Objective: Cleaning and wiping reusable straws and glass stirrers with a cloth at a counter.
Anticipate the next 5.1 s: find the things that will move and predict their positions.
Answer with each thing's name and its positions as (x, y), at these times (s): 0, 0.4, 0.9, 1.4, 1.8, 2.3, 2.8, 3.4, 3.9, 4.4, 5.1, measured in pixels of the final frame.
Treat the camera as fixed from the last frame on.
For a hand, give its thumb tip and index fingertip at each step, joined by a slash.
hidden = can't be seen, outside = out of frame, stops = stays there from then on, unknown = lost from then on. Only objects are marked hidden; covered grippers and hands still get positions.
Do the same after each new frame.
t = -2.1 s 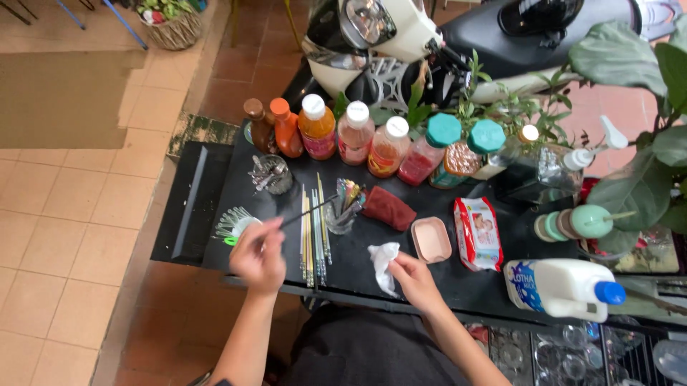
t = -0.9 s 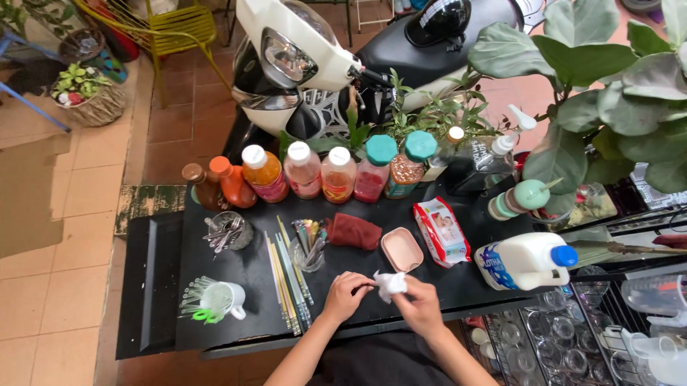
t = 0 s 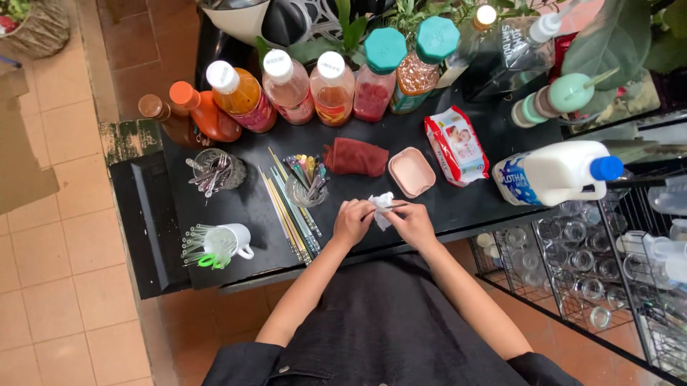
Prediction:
white wet wipe: (382, 208) (391, 209) (382, 215) (398, 220) (384, 212) (383, 207) (389, 189) (395, 211) (407, 212) (394, 210) (408, 206)
left hand: (374, 213)/(374, 210) (375, 211)/(376, 208) (374, 213)/(376, 207) (380, 209)/(380, 205) (380, 210)/(385, 202) (375, 214)/(375, 209) (376, 212)/(377, 207) (383, 209)/(385, 205) (382, 205)/(385, 198) (377, 209)/(382, 203) (377, 210)/(380, 205)
right hand: (386, 211)/(386, 205) (393, 213)/(392, 202) (388, 221)/(385, 214) (411, 220)/(404, 216) (395, 216)/(387, 208) (385, 211)/(384, 203) (386, 198)/(383, 191) (402, 217)/(399, 211) (415, 207)/(412, 206) (398, 218)/(396, 208) (406, 208)/(404, 201)

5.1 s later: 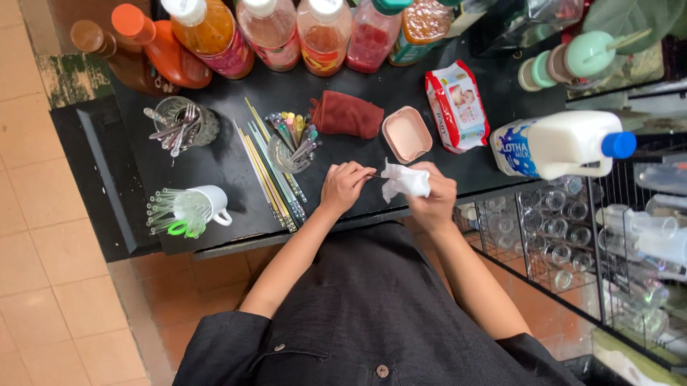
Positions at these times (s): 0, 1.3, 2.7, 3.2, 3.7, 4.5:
white wet wipe: (405, 181) (432, 142) (425, 134) (374, 165) (369, 189) (351, 198)
thin black chopstick: (383, 177) (407, 164) (281, 201) (255, 185) (248, 190) (248, 190)
left hand: (370, 177)/(373, 172) (369, 203)/(365, 189) (269, 241)/(265, 233) (277, 230)/(263, 225) (313, 176)/(296, 167) (201, 232)/(208, 236)
right hand: (402, 183)/(401, 176) (429, 141)/(428, 137) (429, 132)/(421, 129) (381, 162)/(372, 170) (372, 198)/(366, 191) (351, 203)/(345, 209)

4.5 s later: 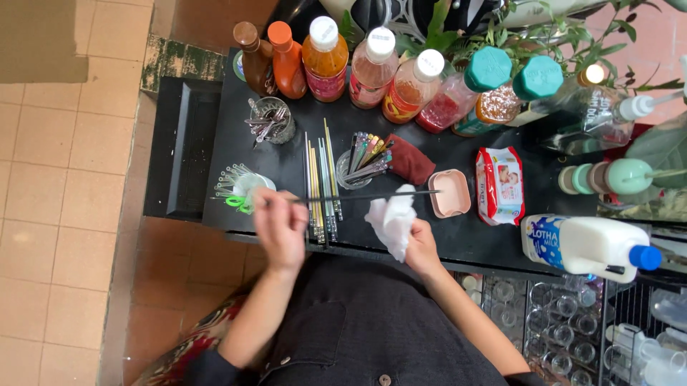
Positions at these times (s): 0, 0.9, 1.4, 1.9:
white wet wipe: (393, 221) (423, 226) (395, 217) (397, 214)
thin black chopstick: (363, 196) (405, 213) (394, 211) (400, 207)
left hand: (277, 196)/(279, 202) (390, 213)/(394, 209) (384, 215)/(390, 209) (387, 210)/(387, 207)
right hand: (391, 225)/(383, 229) (421, 226)/(419, 214) (397, 223)/(394, 211) (406, 218)/(400, 208)

